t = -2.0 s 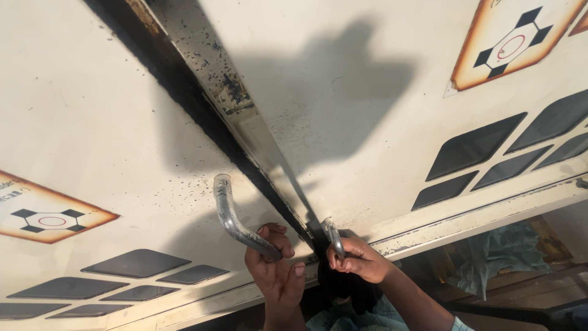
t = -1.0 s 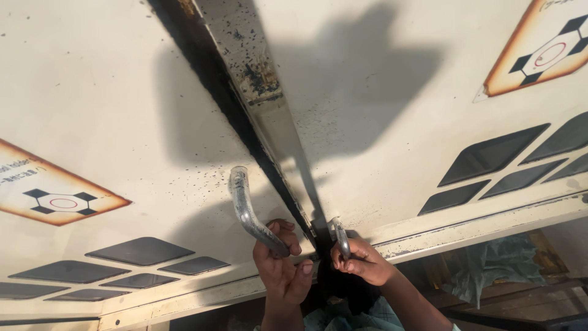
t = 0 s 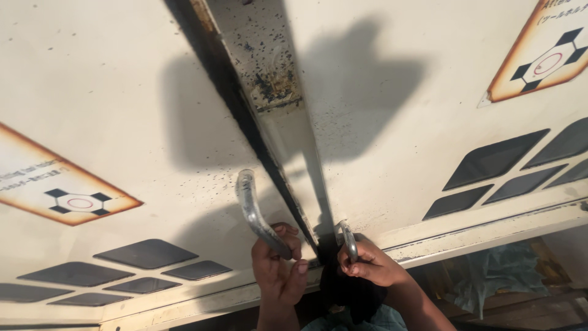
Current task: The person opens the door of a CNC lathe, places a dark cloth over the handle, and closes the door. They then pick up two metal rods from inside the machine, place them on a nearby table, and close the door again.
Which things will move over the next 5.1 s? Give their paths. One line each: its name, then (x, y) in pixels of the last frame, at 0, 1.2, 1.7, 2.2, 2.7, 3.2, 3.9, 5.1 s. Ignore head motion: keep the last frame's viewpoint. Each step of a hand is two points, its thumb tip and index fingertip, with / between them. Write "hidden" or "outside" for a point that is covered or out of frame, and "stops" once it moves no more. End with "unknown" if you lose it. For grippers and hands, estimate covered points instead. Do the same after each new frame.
cream sliding machine door with handle: (142, 175) (103, 183) (120, 180) (138, 163) (148, 152) (144, 154) (146, 149) (141, 179)
cream sliding machine door with handle: (432, 129) (455, 123) (474, 123) (451, 124) (431, 124) (435, 121) (438, 128) (440, 130)
dark cloth: (351, 292) (358, 278) (365, 279) (361, 283) (352, 285) (351, 285) (351, 291) (351, 304)
left hand: (304, 259)/(278, 226) (269, 269)/(235, 239) (269, 267)/(240, 241) (280, 258)/(247, 232) (295, 255)/(261, 226) (298, 257)/(261, 224) (300, 256)/(261, 225) (305, 261)/(268, 223)
right hand: (353, 269)/(349, 270) (380, 258)/(373, 259) (389, 257)/(384, 259) (356, 262)/(359, 263) (341, 264)/(343, 263) stops

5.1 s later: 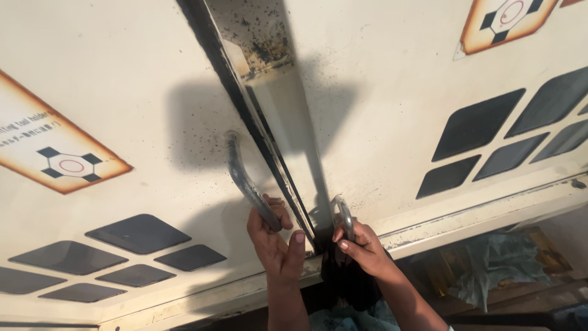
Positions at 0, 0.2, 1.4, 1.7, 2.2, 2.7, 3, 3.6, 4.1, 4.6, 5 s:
cream sliding machine door with handle: (138, 156) (137, 155) (128, 154) (130, 153) (130, 149) (133, 150) (131, 149) (135, 150) (135, 148) (137, 147) (151, 144)
dark cloth: (349, 280) (349, 279) (344, 270) (346, 267) (344, 266) (341, 265) stops
left hand: (301, 231)/(263, 199) (299, 232)/(261, 199) (296, 227)/(254, 195) (295, 227)/(255, 195) (297, 229)/(254, 195) (297, 230)/(256, 195) (297, 231)/(254, 197) (298, 229)/(253, 195) (299, 230)/(255, 195) (298, 229)/(253, 197) (296, 228)/(250, 193)
right hand: (342, 243)/(338, 239) (344, 242)/(336, 241) (343, 246)/(346, 203) (342, 237)/(340, 191) (348, 237)/(343, 199) (364, 233)/(365, 191) (366, 234)/(370, 192) (361, 240)/(371, 199) (364, 247)/(382, 198) (360, 246)/(369, 196) (362, 248)/(374, 200)

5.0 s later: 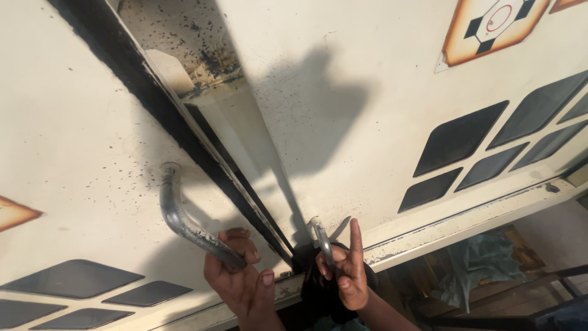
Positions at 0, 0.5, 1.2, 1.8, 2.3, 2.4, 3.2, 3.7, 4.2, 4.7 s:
cream sliding machine door with handle: (87, 188) (87, 186) (84, 182) (64, 192) (68, 198) (69, 198) (66, 192) (60, 192) (57, 195) (58, 198)
cream sliding machine door with handle: (400, 120) (402, 121) (400, 118) (400, 116) (398, 121) (398, 120) (404, 118) (399, 115) (393, 119) (388, 124)
right hand: (346, 278)/(356, 220) (327, 278)/(327, 245) (324, 273)/(325, 243) (328, 275)/(335, 235) (341, 262)/(345, 216) (342, 260)/(342, 217) (343, 254)/(331, 218) (341, 258)/(314, 252) (338, 261)/(317, 261) (335, 261)/(317, 260)

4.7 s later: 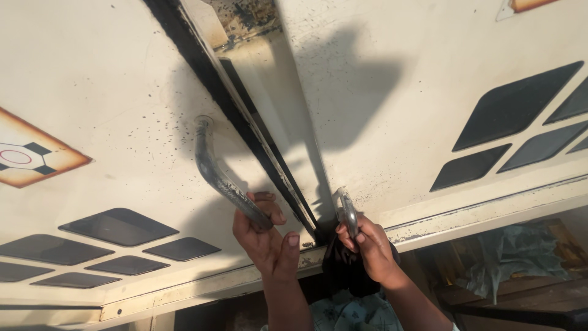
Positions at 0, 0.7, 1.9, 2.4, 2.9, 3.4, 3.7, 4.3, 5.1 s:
cream sliding machine door with handle: (110, 143) (114, 142) (97, 149) (91, 158) (93, 161) (94, 162) (105, 158) (100, 159) (95, 166)
cream sliding machine door with handle: (434, 97) (437, 98) (440, 89) (429, 83) (429, 88) (427, 86) (445, 81) (448, 82) (441, 86)
dark cloth: (349, 271) (350, 275) (346, 262) (344, 259) (345, 263) (348, 259) stops
left hand: (296, 233)/(247, 192) (297, 233)/(250, 194) (287, 232)/(239, 195) (290, 227)/(227, 210) (295, 221)/(226, 207) (299, 227)/(232, 203) (301, 231)/(238, 204) (294, 227)/(240, 222) (303, 224)/(294, 229)
right hand: (361, 235)/(342, 233) (361, 236)/(343, 231) (353, 235)/(347, 225) (354, 232)/(349, 220) (353, 233)/(349, 221) (358, 230)/(350, 216) (367, 227)/(363, 214) stops

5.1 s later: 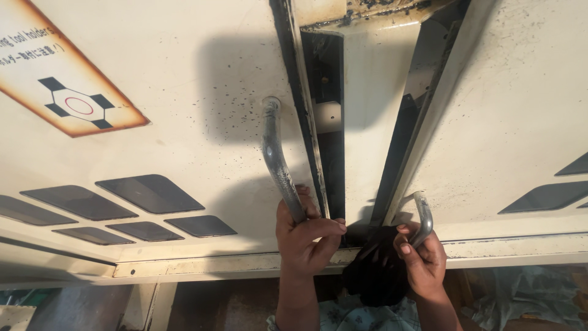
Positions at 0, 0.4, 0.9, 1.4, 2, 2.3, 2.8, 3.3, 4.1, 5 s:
cream sliding machine door with handle: (164, 124) (162, 123) (159, 123) (163, 123) (173, 116) (191, 111) (216, 115) (202, 114) (214, 125) (221, 111)
cream sliding machine door with handle: (522, 115) (519, 116) (518, 118) (521, 116) (532, 118) (531, 122) (520, 120) (508, 116) (523, 124) (540, 118)
dark cloth: (377, 271) (377, 272) (378, 272) (378, 272) (382, 268) (387, 272) (433, 269) (437, 268) (411, 321) (400, 285)
left hand: (350, 228)/(341, 230) (350, 230)/(339, 232) (350, 226)/(339, 235) (349, 224)/(338, 231) (354, 210)/(347, 227) (373, 217)/(365, 232) (400, 220)/(398, 235) (374, 227)/(364, 226) (367, 224)/(376, 198) (373, 240)/(363, 205)
right hand: (404, 246)/(403, 229) (403, 246)/(402, 229) (402, 247)/(401, 230) (400, 245)/(400, 231) (400, 240)/(400, 236) (382, 246)/(384, 238) (375, 253)/(375, 234) (368, 259)/(372, 235) (381, 258)/(367, 270) (406, 269)/(378, 271)

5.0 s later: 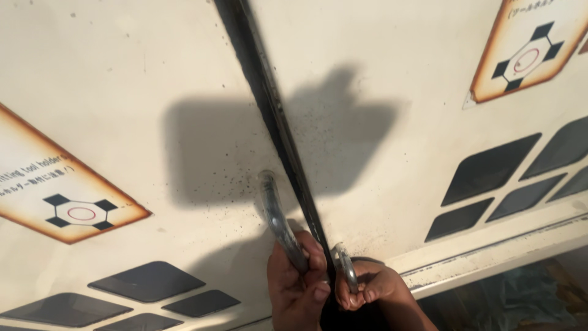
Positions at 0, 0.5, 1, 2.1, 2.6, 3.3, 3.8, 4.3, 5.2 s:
cream sliding machine door with handle: (161, 198) (163, 199) (168, 197) hidden hidden hidden hidden outside outside
cream sliding machine door with handle: (423, 143) (422, 142) (417, 147) outside outside outside outside hidden hidden
dark cloth: (349, 317) (352, 327) (347, 329) (576, 292) (576, 292) (576, 292) (576, 292) (576, 292) hidden
metal rod: hidden hidden hidden hidden hidden hidden hidden outside (168, 238)
left hand: (322, 280)/(312, 246) (328, 274)/(316, 238) (328, 278)/(313, 240) (269, 294)/(250, 276) (294, 323)/(296, 310) (315, 324)/(321, 316) outside/(327, 329) outside (164, 317)/(164, 326)
right hand: (373, 294)/(350, 303) (372, 289)/(351, 295) (372, 291)/(352, 298) outside unknown

